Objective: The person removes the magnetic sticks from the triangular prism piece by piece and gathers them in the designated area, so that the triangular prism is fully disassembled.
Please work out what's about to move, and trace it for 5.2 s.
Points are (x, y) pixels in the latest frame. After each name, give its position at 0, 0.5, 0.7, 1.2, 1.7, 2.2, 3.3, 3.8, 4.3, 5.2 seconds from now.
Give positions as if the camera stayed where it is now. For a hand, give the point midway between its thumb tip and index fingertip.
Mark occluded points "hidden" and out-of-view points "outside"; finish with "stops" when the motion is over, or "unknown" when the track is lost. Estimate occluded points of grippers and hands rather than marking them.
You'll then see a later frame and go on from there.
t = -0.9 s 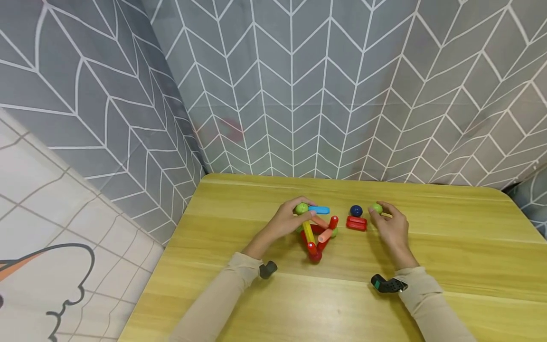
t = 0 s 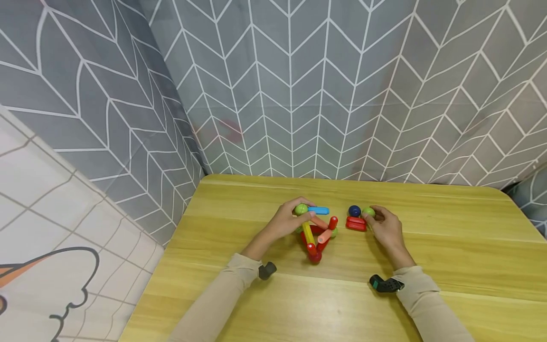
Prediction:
right hand: (366, 211) (366, 211) (367, 211) (366, 212) (367, 210) (371, 207) (368, 201) (345, 201) (323, 206) (307, 211)

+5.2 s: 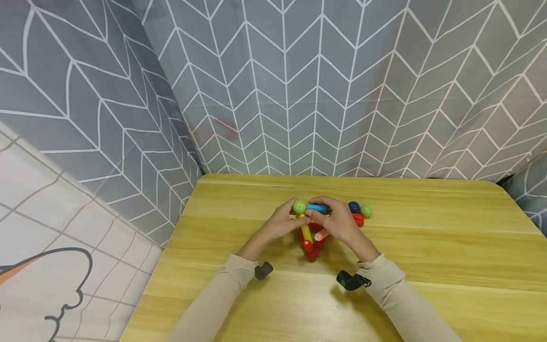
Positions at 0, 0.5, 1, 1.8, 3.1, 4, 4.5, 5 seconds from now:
blue magnetic stick: (317, 207) (317, 208) (318, 208) (318, 209) (339, 202) (361, 212) (357, 221) (358, 226)
right hand: (305, 208) (304, 209) (305, 209) (305, 210) (328, 201) (355, 210) (356, 220) (358, 227)

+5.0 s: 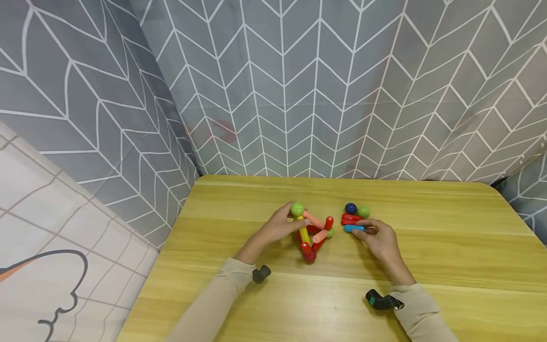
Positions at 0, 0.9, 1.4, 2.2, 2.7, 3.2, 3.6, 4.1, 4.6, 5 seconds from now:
right hand: (355, 228) (358, 232) (362, 231) (364, 225) (352, 213) (328, 210) (313, 206) (301, 203) (292, 207) (290, 209)

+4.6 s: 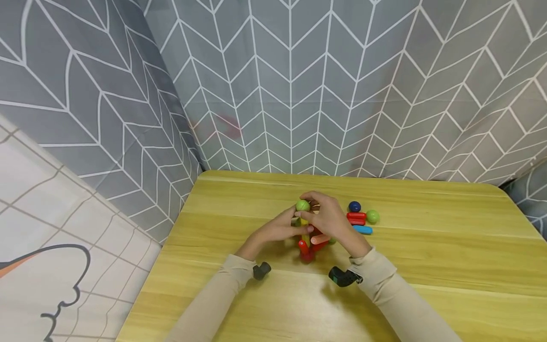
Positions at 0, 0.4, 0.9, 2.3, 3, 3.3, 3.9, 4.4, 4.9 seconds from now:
green magnetic ball: (303, 206) (302, 206) (303, 207) (301, 207) (305, 201) (315, 198) (349, 191) (368, 194) (373, 199)
right hand: (296, 206) (294, 208) (294, 209) (293, 209) (297, 203) (307, 199) (341, 189) (363, 191) (371, 194)

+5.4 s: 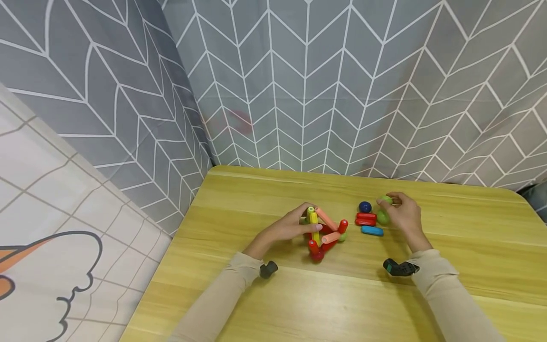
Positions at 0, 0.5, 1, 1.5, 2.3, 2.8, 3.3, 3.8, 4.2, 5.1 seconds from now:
green magnetic ball: (386, 200) (383, 203) (378, 205) stops
pink magnetic stick: (331, 237) (331, 237) (331, 237) (331, 237) (329, 239) (327, 242) (336, 247) (345, 245) (351, 241) (351, 231)
right hand: (383, 197) (381, 199) (378, 197) (386, 188) (330, 233) (319, 247) (328, 253) (339, 254) (350, 243) (344, 229)

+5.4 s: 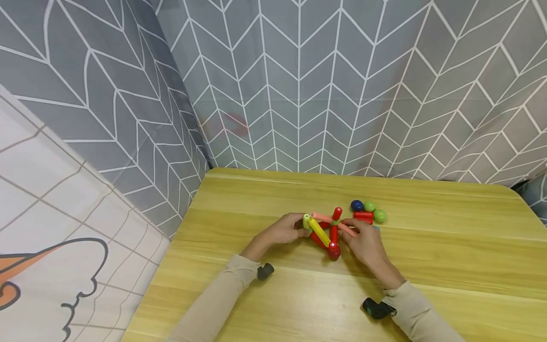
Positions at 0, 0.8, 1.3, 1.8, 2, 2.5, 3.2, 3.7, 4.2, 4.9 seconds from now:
pink magnetic stick: (348, 230) (352, 232) (362, 237) (372, 241) (374, 239) (375, 238) (373, 237) (369, 235) (368, 234) (375, 234)
right hand: (339, 228) (342, 230) (352, 234) (366, 237) (369, 237) (371, 238) (369, 237) (371, 235) (365, 231) (318, 231)

